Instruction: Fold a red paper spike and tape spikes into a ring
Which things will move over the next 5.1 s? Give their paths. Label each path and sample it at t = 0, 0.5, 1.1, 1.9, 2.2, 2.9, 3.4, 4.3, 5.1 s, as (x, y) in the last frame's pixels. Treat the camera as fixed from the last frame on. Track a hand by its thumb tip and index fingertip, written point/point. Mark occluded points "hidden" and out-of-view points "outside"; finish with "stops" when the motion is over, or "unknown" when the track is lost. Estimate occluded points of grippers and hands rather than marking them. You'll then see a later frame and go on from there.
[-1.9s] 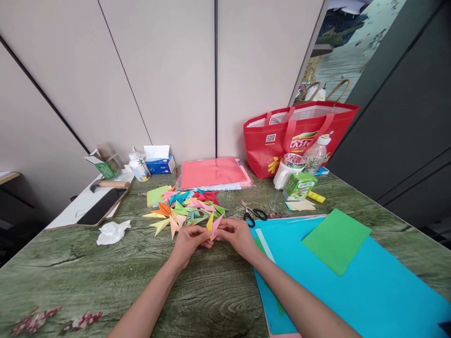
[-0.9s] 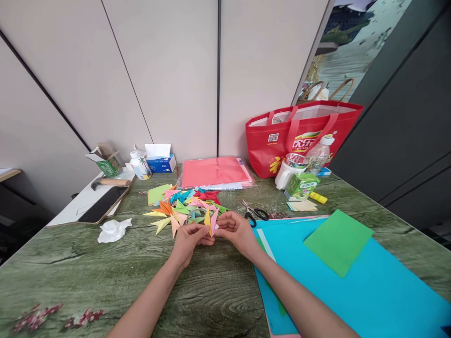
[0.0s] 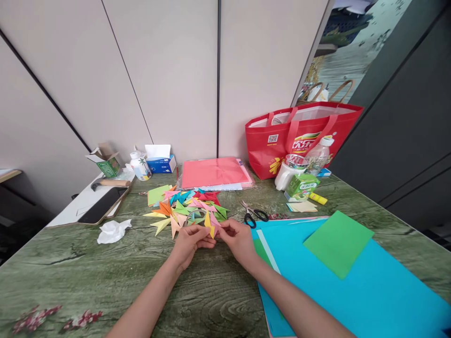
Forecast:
pink paper spike: (215, 223) (216, 222) (221, 219) (213, 220) (213, 222) (214, 222) (214, 223) (222, 228) (224, 227)
left hand: (212, 229)/(213, 233) (213, 230)/(215, 233) (214, 230)/(214, 231) (212, 228)/(213, 231) (212, 228)/(213, 231) (214, 229)/(214, 232) (214, 229)/(214, 233) (222, 239)/(219, 241) (223, 239)/(217, 242)

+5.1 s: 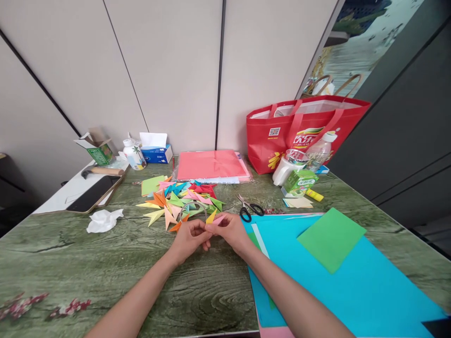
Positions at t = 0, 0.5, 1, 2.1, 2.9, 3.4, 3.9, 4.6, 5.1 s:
yellow paper spike: (211, 218) (202, 213) (203, 212) (204, 214) (200, 213) (201, 216) (201, 214) (203, 215) (199, 212)
pink paper spike: (218, 221) (209, 214) stops
left hand: (216, 233)/(210, 235) (209, 222)/(207, 225) (208, 223)/(207, 225) (210, 224)/(208, 227) (210, 223)/(208, 225) (212, 226)/(209, 229) (210, 224)/(208, 228) (212, 226)/(207, 229) (209, 222)/(207, 227)
right hand: (207, 225)/(212, 225) (212, 219)/(215, 209) (210, 221)/(207, 222) (210, 223)/(205, 226) (210, 221)/(207, 221) (210, 223)/(207, 224) (213, 221)/(208, 224) (213, 225)/(210, 227) (214, 217)/(214, 219)

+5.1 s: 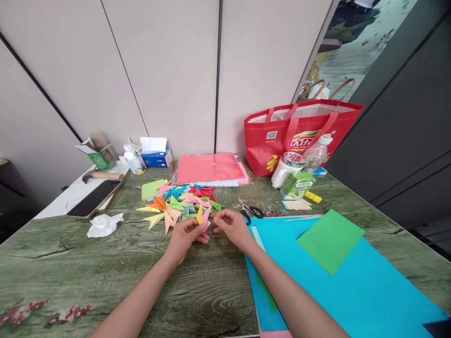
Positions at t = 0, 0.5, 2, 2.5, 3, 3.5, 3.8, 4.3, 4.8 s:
left hand: (208, 225)/(207, 230) (208, 226)/(207, 226) (203, 222)/(204, 218) (206, 224)/(207, 223) (204, 222)/(203, 222) (205, 223)/(205, 220) (207, 226)/(207, 226) stops
right hand: (213, 221)/(214, 223) (210, 224)/(213, 227) (213, 221)/(213, 221) (219, 211)/(219, 215) (216, 221)/(217, 209) (215, 219)/(217, 215) (212, 221)/(217, 218) (209, 224)/(212, 220) (209, 226)/(214, 221)

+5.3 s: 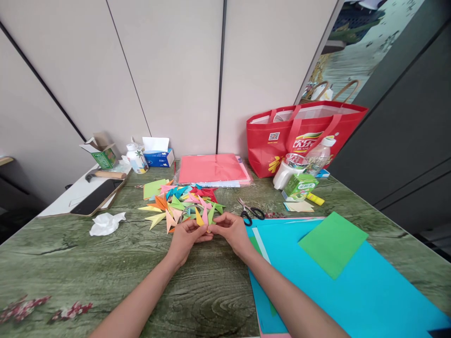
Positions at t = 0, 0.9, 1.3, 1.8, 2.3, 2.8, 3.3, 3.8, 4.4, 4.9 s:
yellow paper spike: (199, 219) (198, 220) (199, 219) (205, 213) (206, 212) (206, 217) (208, 216) (213, 212) (235, 195) (208, 227)
pink paper spike: (205, 218) (204, 218) (205, 219) (207, 216) (199, 216) (199, 220) (203, 219) (207, 214) (230, 196) (203, 234)
green paper spike: (211, 216) (211, 219) (212, 219) (214, 220) (195, 223) (195, 226) (199, 225) (202, 219) (224, 197) (204, 241)
left hand: (210, 226)/(208, 229) (211, 227)/(209, 227) (210, 228)/(210, 227) (216, 236)/(213, 221) (205, 223)/(206, 220) (205, 223)/(204, 228) (204, 222)/(203, 228) (202, 219)/(202, 220) (206, 232)/(207, 223) (183, 215)/(180, 202)
right hand: (209, 228)/(216, 224) (207, 231)/(212, 225) (207, 230)/(210, 225) (218, 224)/(212, 222) (210, 224)/(213, 217) (204, 234)/(210, 231) (205, 231)/(209, 232) (211, 225)/(214, 225) (231, 207)/(232, 210) (220, 240)/(218, 241)

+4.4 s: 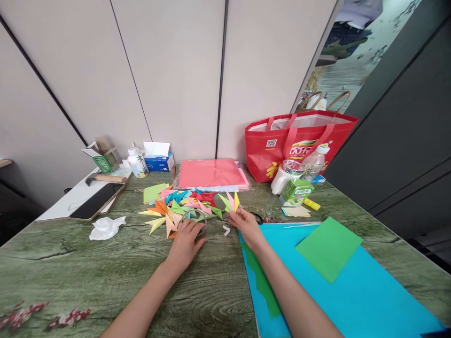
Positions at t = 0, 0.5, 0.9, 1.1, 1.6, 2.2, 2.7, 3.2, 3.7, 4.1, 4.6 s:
yellow paper spike: (236, 201) (209, 233) (217, 218) (224, 217) (212, 228) stops
pink paper spike: (231, 202) (206, 238) (217, 223) (224, 222) (205, 235) (205, 235) (205, 235) (205, 235) hidden hidden hidden
green paper spike: (225, 203) (206, 247) (221, 227) (227, 227) (207, 240) stops
black-handled scissors: (252, 216) (252, 216) (252, 216) (252, 216) (244, 217) (243, 216) (217, 228) (217, 243) (220, 241) (219, 239) (220, 236)
white tape strip: hidden (185, 209) (187, 211) (187, 214) (192, 218) (192, 214) (191, 213) (201, 216) (199, 216) (210, 221) (208, 220)
left hand: (206, 237)/(208, 228) (185, 220)/(181, 207) (188, 219)/(183, 204) (191, 219)/(186, 203) (195, 223)/(193, 216) (194, 223)/(193, 219) (191, 222)/(190, 223) (195, 229)/(199, 232) (194, 228)/(195, 230) (201, 234)/(204, 239) (200, 233)/(202, 237)
right hand: (231, 212)/(232, 215) (220, 245)/(218, 245) (229, 219)/(226, 219) (236, 218)/(233, 220) (251, 218)/(249, 214) (246, 218)/(246, 209) (222, 237)/(215, 230) (225, 249)/(212, 257) (226, 250)/(213, 258) (227, 245)/(213, 255) (223, 243)/(215, 252)

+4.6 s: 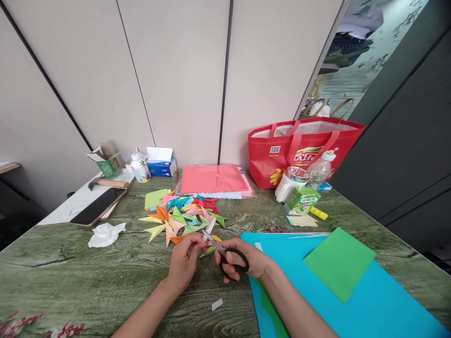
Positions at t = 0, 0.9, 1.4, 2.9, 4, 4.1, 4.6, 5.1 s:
black-handled scissors: (225, 254) (234, 230) (238, 224) (227, 258) (241, 229) (244, 225) (250, 223) (251, 222)
left hand: (202, 242)/(204, 247) (207, 245)/(200, 218) (207, 246)/(200, 222) (208, 243)/(191, 212) (205, 247)/(205, 227) (205, 246)/(203, 222) (208, 242)/(199, 214) (202, 233)/(196, 210)
right hand: (226, 255)/(218, 263) (228, 227)/(225, 228) (237, 217)/(231, 217) (233, 258)/(220, 271) (229, 236)/(230, 229) (231, 230)/(237, 218) (252, 228)/(255, 220) (253, 225)/(258, 222)

